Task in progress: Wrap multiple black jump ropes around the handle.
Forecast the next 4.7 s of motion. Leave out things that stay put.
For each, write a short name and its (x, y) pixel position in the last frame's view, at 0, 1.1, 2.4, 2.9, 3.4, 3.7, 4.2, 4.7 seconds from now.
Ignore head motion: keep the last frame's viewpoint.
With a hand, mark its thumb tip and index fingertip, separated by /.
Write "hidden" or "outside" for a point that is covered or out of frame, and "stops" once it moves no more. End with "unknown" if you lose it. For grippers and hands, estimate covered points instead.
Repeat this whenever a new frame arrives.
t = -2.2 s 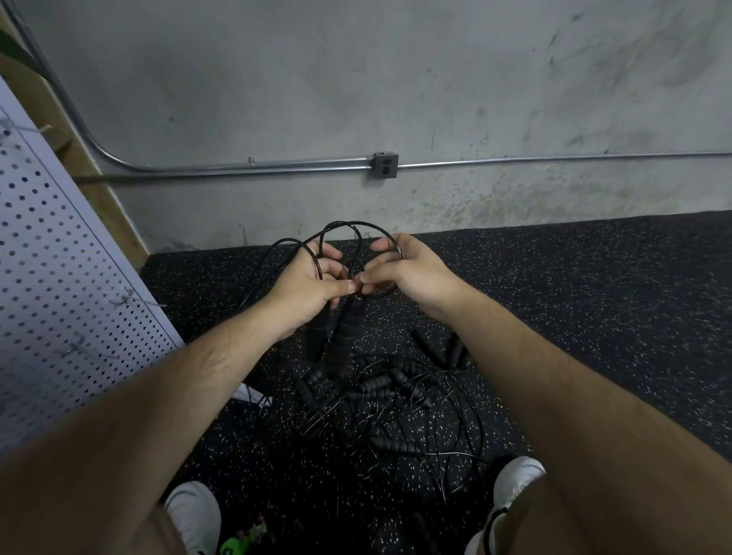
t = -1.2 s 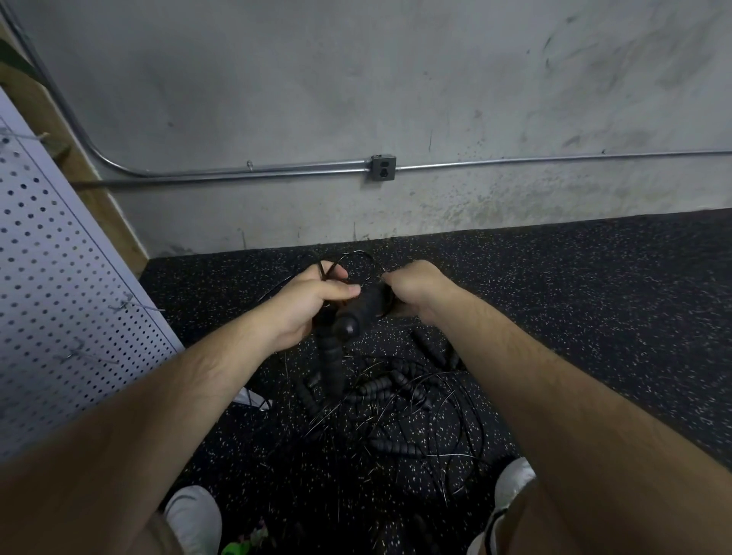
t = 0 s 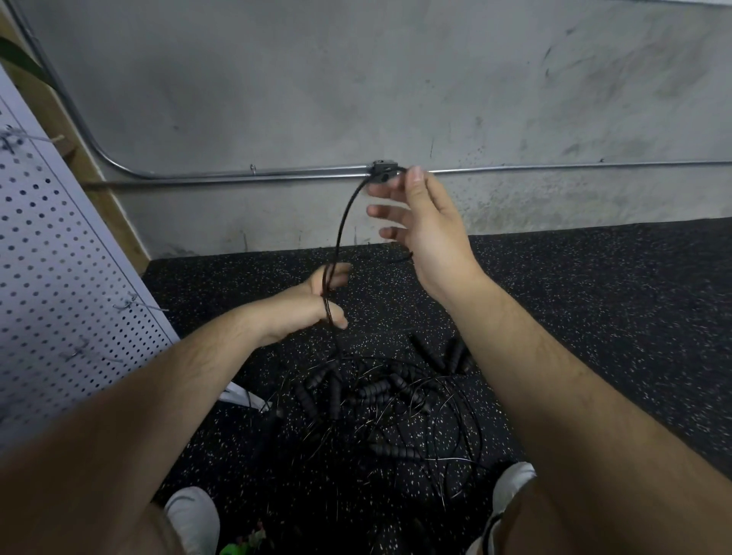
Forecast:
black jump rope with foam handles: (332, 315) (340, 331) (336, 312) (361, 348) (334, 319) (313, 328) (316, 326) (337, 352)
left hand: (346, 318)/(360, 286) (338, 221)/(361, 230) (355, 281)/(365, 284) (334, 228)/(347, 228) (337, 244)/(350, 249) (333, 244)/(345, 247) (323, 249)/(336, 251) (344, 281)/(355, 282)
right hand: (417, 170)/(394, 187) (330, 319)/(328, 324) (367, 213)/(357, 213) (348, 264)/(348, 273) (347, 303)/(343, 295) (311, 313)/(329, 306) (343, 245)/(337, 260) (361, 271)/(367, 275)

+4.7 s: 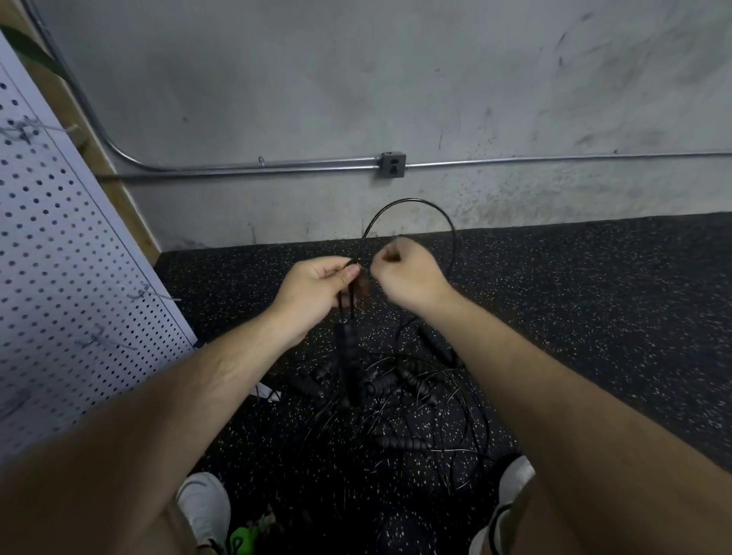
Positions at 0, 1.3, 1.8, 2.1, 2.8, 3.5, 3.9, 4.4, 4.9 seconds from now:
black jump rope with foam handles: (347, 341) (337, 341) (326, 338) (338, 355) (334, 333) (334, 336) (334, 336) (326, 313) (343, 282)
left hand: (354, 271)/(364, 272) (349, 261)/(360, 266) (348, 268)/(360, 266) (359, 289)/(368, 290) (343, 262)/(352, 258) (348, 268)/(355, 270) (355, 264)/(361, 267) (315, 230)/(329, 236) (310, 279)/(309, 237)
right hand: (370, 261)/(376, 265) (363, 268)/(367, 282) (362, 242)/(365, 259) (380, 211)/(379, 227) (353, 269)/(357, 280) (356, 264)/(360, 272) (344, 277)/(350, 288) (302, 337)/(337, 282) (350, 302)/(360, 263)

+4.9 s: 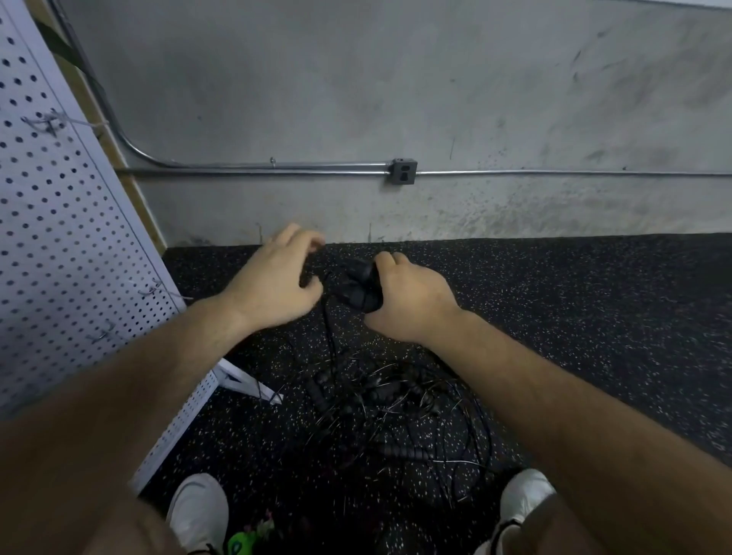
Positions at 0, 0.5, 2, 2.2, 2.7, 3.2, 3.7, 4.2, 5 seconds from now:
black jump rope with foam handles: (360, 289) (353, 283) (300, 246) (300, 252) (337, 260) (359, 272) (318, 242) (365, 271) (303, 219)
left hand: (328, 285)/(328, 242) (335, 303)/(330, 265) (305, 268)/(292, 220) (301, 274)/(293, 224) (337, 283)/(331, 230) (360, 295)/(351, 240) (339, 263)/(320, 254) (388, 307)/(381, 287) (331, 257)/(333, 250)
right hand: (366, 310)/(378, 271) (367, 308)/(373, 262) (263, 300)/(264, 319) (299, 287)/(300, 304) (384, 271)/(386, 289) (407, 267)/(412, 289) (425, 282)/(425, 298) (385, 255)/(381, 272) (383, 274)/(390, 258)

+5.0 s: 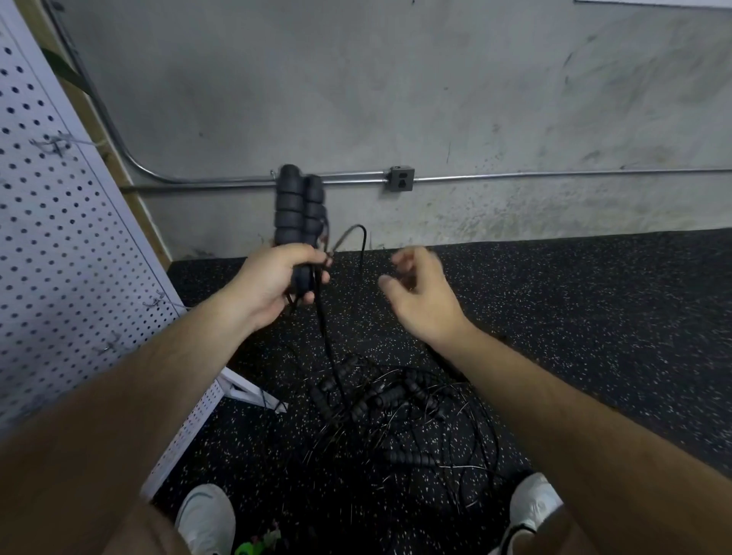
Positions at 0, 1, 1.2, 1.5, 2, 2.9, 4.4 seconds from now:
black jump rope with foam handles: (299, 227) (314, 232) (321, 232) (335, 226) (234, 187) (403, 326) (339, 290)
left hand: (326, 262)/(328, 256) (344, 262)/(343, 243) (349, 265)/(348, 247) (342, 260)/(342, 249) (275, 196)/(275, 199) (360, 279)/(357, 307) (347, 268)/(354, 284)
right hand: (378, 277)/(384, 261) (376, 270)/(380, 267) (361, 295)/(366, 276) (337, 310)/(348, 251) (322, 302)/(337, 332) (427, 232)/(405, 235) (359, 250)/(358, 242)

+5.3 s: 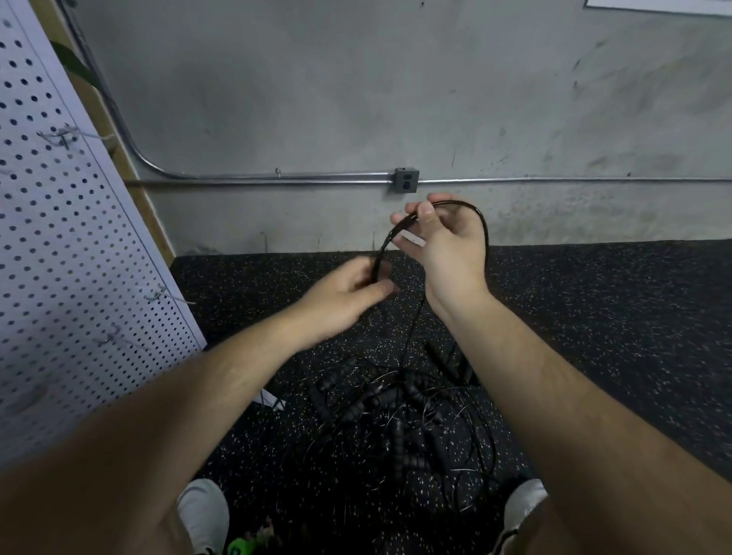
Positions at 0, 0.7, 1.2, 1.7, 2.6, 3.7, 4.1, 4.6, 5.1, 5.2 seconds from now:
black jump rope with foam handles: (383, 257) (411, 321) (385, 311) (348, 350) (341, 331) (353, 289) (353, 283) (350, 289) (327, 254) (322, 253)
left hand: (389, 286)/(392, 278) (389, 273)/(383, 289) (380, 259)/(388, 280) (367, 254)/(354, 284) (359, 264)/(359, 286) (349, 249)/(353, 232) (334, 250)/(322, 236) (361, 313)/(344, 240) (331, 282)/(324, 214) (329, 283)/(327, 213)
right hand: (430, 207)/(429, 201) (396, 211)/(376, 242) (366, 282)/(367, 270) (372, 264)/(375, 277) (392, 236)/(394, 233) (323, 303)/(357, 262) (370, 318)/(377, 270) (359, 309)/(360, 256) (316, 292)/(334, 253) (279, 312)/(284, 287)

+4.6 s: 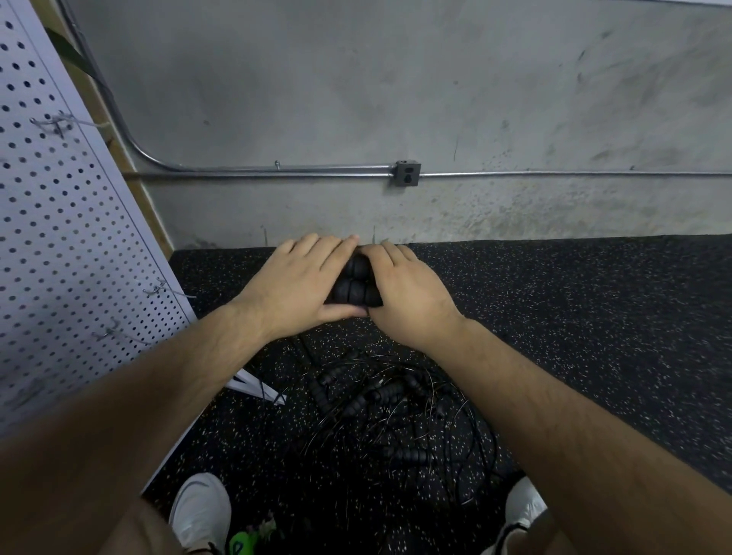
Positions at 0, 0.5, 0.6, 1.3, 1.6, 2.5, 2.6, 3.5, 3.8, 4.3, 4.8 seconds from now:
black jump rope with foam handles: (355, 283) (331, 247) (326, 246) (302, 267) (338, 282) (351, 281) (351, 281) (355, 256) (316, 267) (342, 326) (351, 293)
left hand: (366, 308)/(348, 233) (336, 276)/(329, 205) (334, 276)/(332, 205) (297, 287)/(315, 228) (334, 306)/(358, 250) (353, 303)/(341, 246) (356, 304)/(340, 249) (357, 281)/(335, 234) (316, 289)/(298, 246) (343, 347)/(337, 294) (355, 321)/(335, 264)
right hand: (363, 303)/(365, 249) (320, 285)/(338, 246) (282, 306)/(287, 281) (336, 275)/(330, 290) (360, 269)/(370, 291) (378, 279)/(389, 273) (380, 284)/(390, 271) (366, 285)/(361, 311) (339, 306)/(354, 332) (377, 283)/(381, 285) (366, 321)/(365, 340)

